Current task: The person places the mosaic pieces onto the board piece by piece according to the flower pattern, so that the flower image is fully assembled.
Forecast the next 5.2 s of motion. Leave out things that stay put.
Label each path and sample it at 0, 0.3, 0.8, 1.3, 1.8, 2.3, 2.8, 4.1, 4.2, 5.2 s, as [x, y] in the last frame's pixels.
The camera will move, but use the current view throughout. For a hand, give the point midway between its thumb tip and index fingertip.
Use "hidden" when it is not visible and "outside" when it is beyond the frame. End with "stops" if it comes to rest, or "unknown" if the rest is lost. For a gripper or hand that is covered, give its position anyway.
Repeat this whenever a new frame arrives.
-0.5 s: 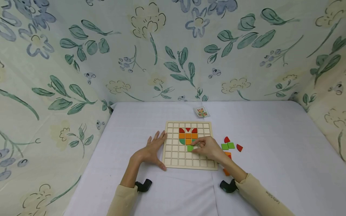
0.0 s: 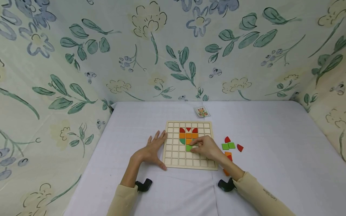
red quarter-circle tile: [228, 140] [228, 140] [228, 140] [227, 139] [225, 139] [223, 138] [222, 137] [203, 145] [202, 145] [196, 149]
right hand: [193, 149] [196, 147] [225, 141] [233, 139] [230, 138] [228, 137] [228, 138] [208, 145] [207, 146] [200, 149]

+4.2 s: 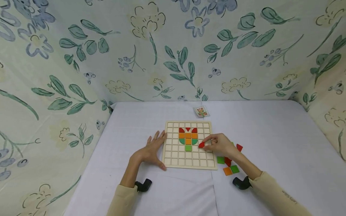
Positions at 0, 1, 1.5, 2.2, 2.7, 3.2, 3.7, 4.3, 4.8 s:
green square tile: [231, 145] [231, 145] [231, 145] [231, 145] [231, 145] [230, 145] [230, 143] [230, 143] [226, 139]
right hand: [206, 146] [200, 149] [199, 150] [221, 141] [236, 145] [236, 145] [236, 145] [235, 145] [231, 140]

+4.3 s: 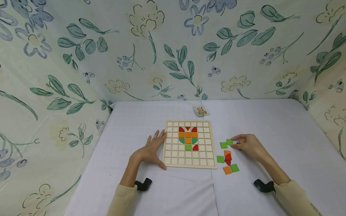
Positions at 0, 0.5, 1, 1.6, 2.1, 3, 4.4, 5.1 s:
green square tile: [230, 142] [225, 138] [206, 145] [203, 148] stops
right hand: [235, 144] [231, 139] [210, 145] [207, 148] [206, 148] [226, 146] [232, 155] [230, 151]

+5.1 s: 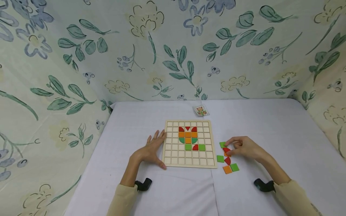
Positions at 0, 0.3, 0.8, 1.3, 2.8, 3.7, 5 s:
red quarter-circle tile: [227, 151] [227, 149] [226, 145] [226, 145] [225, 143] [220, 143] [204, 153]
right hand: [230, 151] [229, 150] [228, 145] [230, 146] [227, 146] [221, 145] [207, 154]

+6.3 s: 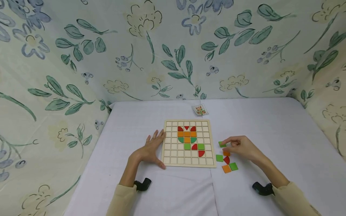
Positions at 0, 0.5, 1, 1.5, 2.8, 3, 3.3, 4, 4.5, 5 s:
orange square tile: [227, 152] [226, 152] [225, 149] [224, 150] [197, 152] [197, 152] [196, 153] stops
right hand: [225, 148] [230, 153] [230, 151] [229, 151] [201, 153] [201, 154] [200, 155] [199, 155] [208, 149] [226, 143]

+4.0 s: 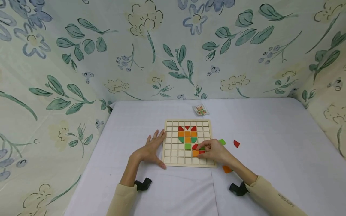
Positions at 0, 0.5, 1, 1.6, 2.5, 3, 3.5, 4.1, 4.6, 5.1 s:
green square tile: [222, 142] [222, 142] [222, 142] [220, 143] [219, 142] [218, 141] [203, 145] [190, 153] stops
right hand: [200, 155] [209, 149] [226, 143] [226, 143] [224, 143] [224, 142] [208, 146] [194, 154] stops

